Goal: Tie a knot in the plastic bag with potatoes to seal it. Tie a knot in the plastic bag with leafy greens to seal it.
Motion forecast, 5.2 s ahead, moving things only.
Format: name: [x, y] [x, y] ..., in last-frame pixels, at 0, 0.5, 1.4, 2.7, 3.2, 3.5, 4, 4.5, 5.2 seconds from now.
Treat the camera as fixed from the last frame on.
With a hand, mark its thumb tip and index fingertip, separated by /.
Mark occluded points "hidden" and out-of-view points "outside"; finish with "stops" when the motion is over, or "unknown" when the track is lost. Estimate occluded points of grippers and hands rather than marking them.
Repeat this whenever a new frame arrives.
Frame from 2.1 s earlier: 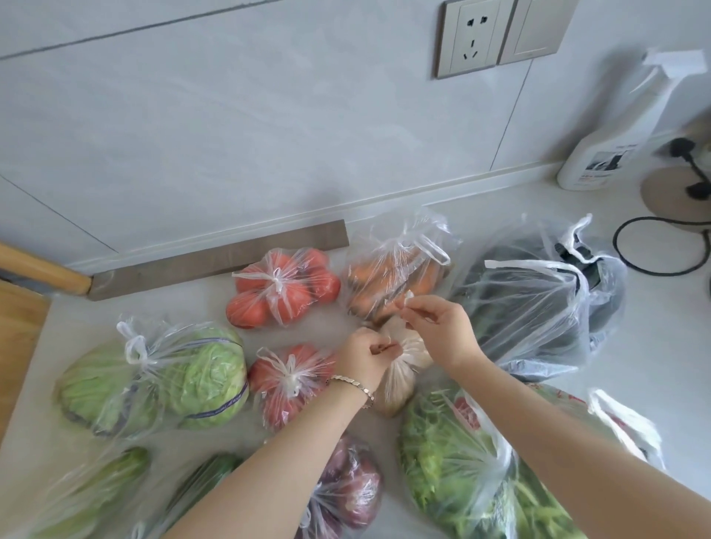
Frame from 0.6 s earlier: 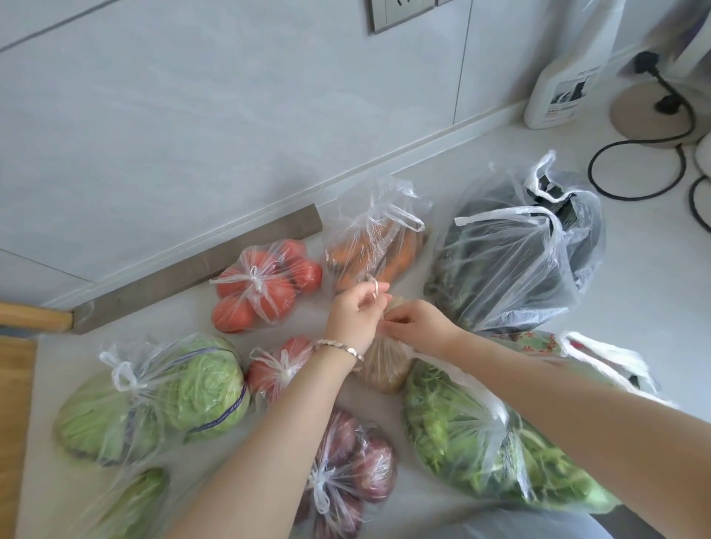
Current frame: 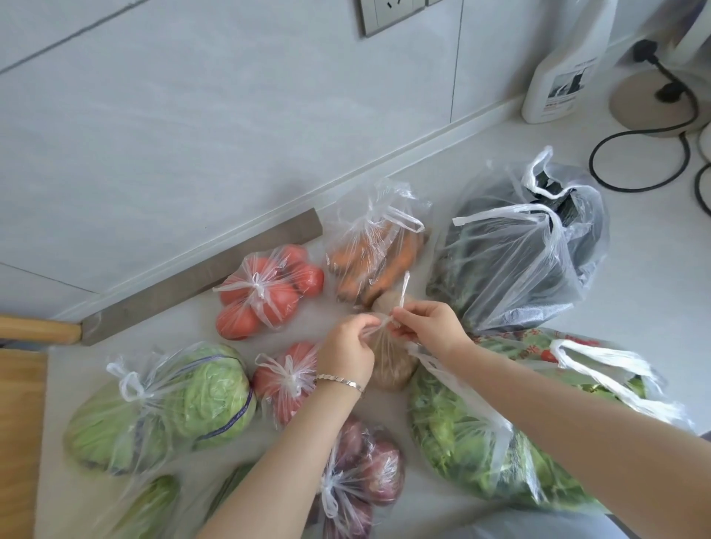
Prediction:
clear plastic bag of leafy greens: [511, 428] [511, 428] [511, 428] [511, 428] [511, 428] [511, 428] [560, 445] [563, 469] [576, 462]
left hand: [353, 336]/[377, 317] [397, 320]/[393, 332] [392, 325]/[393, 330] [383, 330]/[384, 325] [362, 331]/[369, 334] [364, 331]/[373, 326] [506, 420]/[510, 355] [431, 374]/[449, 397] [535, 428]/[506, 374]
right hand: [393, 310]/[390, 324] [399, 315]/[394, 324] [393, 323]/[378, 320] [396, 336]/[385, 334] [401, 355]/[401, 360] [408, 345]/[413, 357] [603, 328]/[600, 297] [656, 297]/[639, 357] [608, 432]/[572, 347]

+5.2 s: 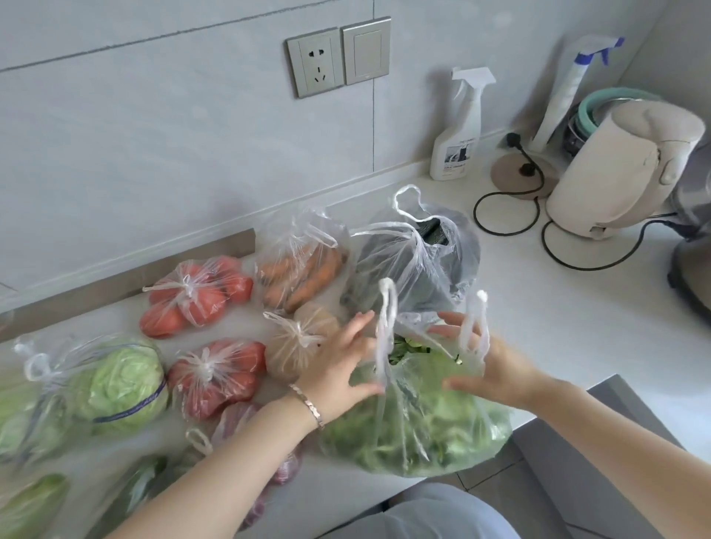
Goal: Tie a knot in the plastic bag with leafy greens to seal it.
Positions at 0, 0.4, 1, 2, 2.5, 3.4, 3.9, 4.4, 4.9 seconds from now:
clear plastic bag of leafy greens: [418, 409] [412, 405] [391, 420] [407, 417] [404, 423] [403, 414] [405, 415] [399, 406] [416, 412]
left hand: [393, 387]/[380, 351] [376, 319]/[392, 330] [357, 339]/[354, 350] [372, 322]/[375, 335] [387, 340]/[389, 338] [374, 331]/[387, 321] [379, 330]/[387, 356] [326, 355]/[333, 377] [375, 309]/[397, 341]
right hand: [437, 382]/[427, 329] [450, 300]/[413, 320] [421, 308]/[429, 339] [408, 338]/[401, 352] [382, 363]/[379, 373] [387, 343]/[390, 355] [386, 346]/[385, 333] [439, 349]/[446, 372] [414, 294]/[415, 332]

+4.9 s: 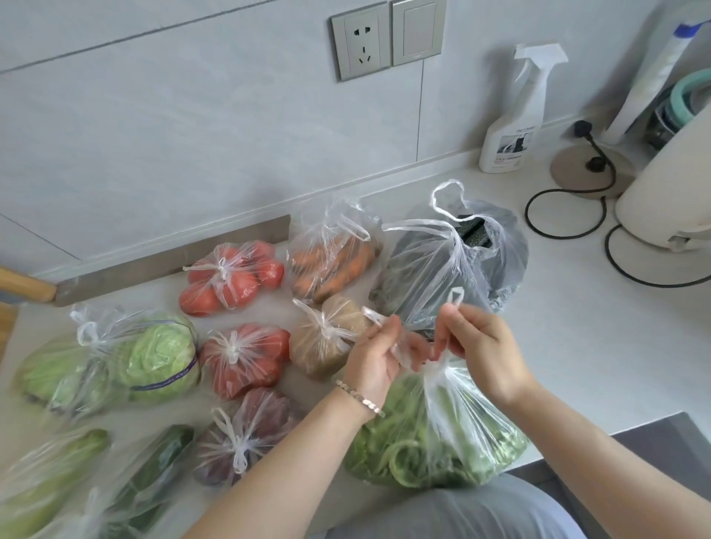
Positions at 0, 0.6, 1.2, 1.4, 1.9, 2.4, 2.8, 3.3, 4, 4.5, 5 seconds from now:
left hand: [400, 312]/[420, 351] [452, 370]/[436, 372] [394, 332]/[405, 346] [380, 322]/[394, 343] [412, 311]/[413, 317] [411, 367]/[410, 373] [410, 371]/[408, 386] [408, 368]/[411, 372] [418, 370]/[405, 395] [414, 376]/[412, 390] [410, 372]/[412, 383]
right hand: [444, 302]/[441, 344] [433, 301]/[430, 330] [414, 348]/[407, 367] [413, 356]/[408, 375] [392, 369]/[415, 399] [411, 362]/[408, 382] [406, 359]/[426, 351] [410, 384]/[403, 367] [413, 390]/[410, 380] [413, 393]/[414, 381] [411, 383]/[412, 393]

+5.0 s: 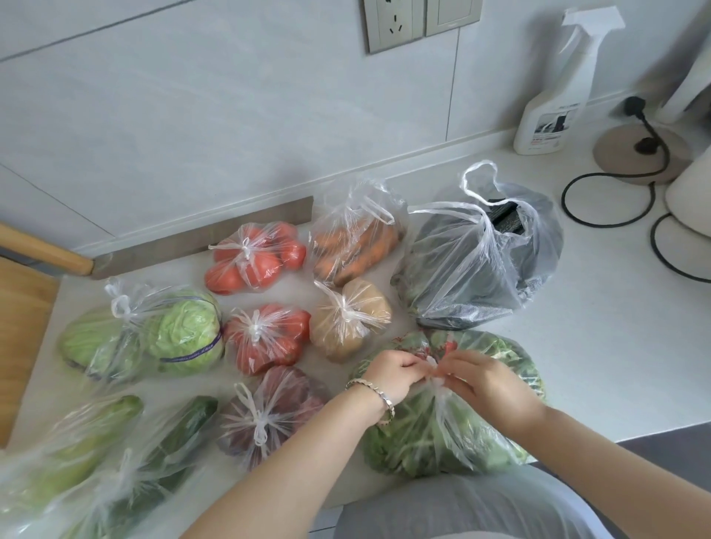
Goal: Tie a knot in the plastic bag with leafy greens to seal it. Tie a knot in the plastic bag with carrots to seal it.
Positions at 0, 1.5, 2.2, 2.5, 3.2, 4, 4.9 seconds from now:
clear plastic bag of carrots: [355, 238] [362, 225] [352, 218] [397, 337] [386, 370] [430, 358] [416, 355]
left hand: [430, 360]/[432, 371] [349, 218]/[345, 223] [308, 163]/[314, 177] [330, 204]/[327, 243] [362, 266]/[385, 258] [416, 301]/[399, 332] [368, 273]/[362, 301]
right hand: [432, 371]/[432, 381] [387, 177]/[387, 193] [393, 67]/[402, 104] [432, 186]/[478, 193] [374, 304]/[358, 345] [420, 275]/[431, 291] [424, 268]/[421, 300]

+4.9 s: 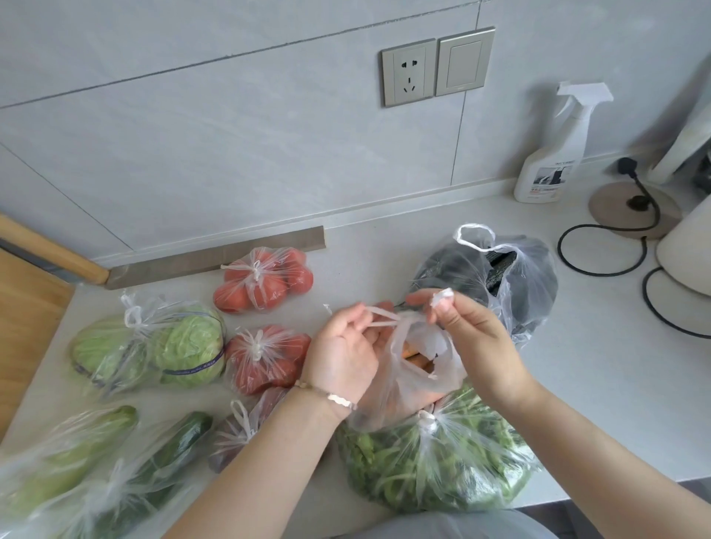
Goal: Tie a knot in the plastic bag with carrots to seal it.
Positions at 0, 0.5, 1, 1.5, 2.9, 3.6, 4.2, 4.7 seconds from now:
clear plastic bag of carrots: [409, 380] [406, 383] [402, 384] [408, 388] [409, 396] [410, 402] [405, 401] [401, 405]
left hand: [369, 301]/[362, 327] [320, 342]/[323, 356] [418, 389]/[399, 347] [397, 362]/[397, 340] [394, 322]/[397, 342] [426, 332]/[417, 292] [413, 347]/[409, 348] [402, 341]/[401, 352]
right hand: [421, 301]/[416, 330] [489, 353]/[493, 363] [397, 374]/[390, 331] [423, 354]/[403, 342] [406, 340]/[401, 358] [405, 346]/[398, 363] [414, 338]/[410, 361] [408, 362]/[396, 339]

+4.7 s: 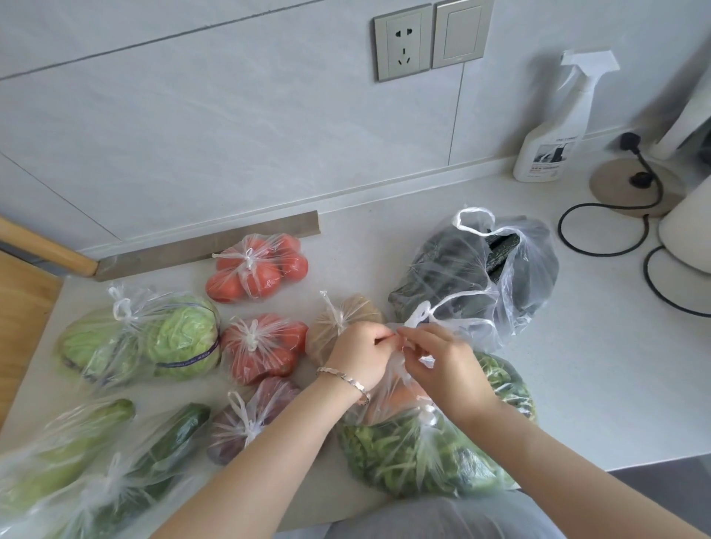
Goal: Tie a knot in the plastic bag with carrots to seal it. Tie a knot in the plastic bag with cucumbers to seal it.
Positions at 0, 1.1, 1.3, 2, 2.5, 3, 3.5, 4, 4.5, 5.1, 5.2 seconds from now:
clear plastic bag of dark cucumbers: [478, 279] [478, 279] [478, 279] [478, 275] [505, 263] [514, 262] [542, 277] [544, 273] [534, 272] [530, 281] [532, 281]
left hand: [400, 328]/[399, 339] [394, 345]/[399, 348] [383, 343]/[385, 351] [447, 286]/[437, 267] [452, 198]/[455, 218] [455, 144]/[464, 140] [527, 188]/[541, 177] [515, 204]/[506, 205] [520, 200]/[514, 220] [510, 211]/[494, 213] [510, 211]/[495, 212]
right hand: [407, 350]/[394, 327] [408, 360]/[412, 362] [409, 371]/[415, 374] [508, 246]/[507, 215] [556, 171]/[579, 202] [622, 145]/[629, 186] [551, 169]/[531, 156] [514, 213]/[513, 191] [545, 182]/[530, 185] [520, 248]/[517, 243] [512, 231]/[523, 228]

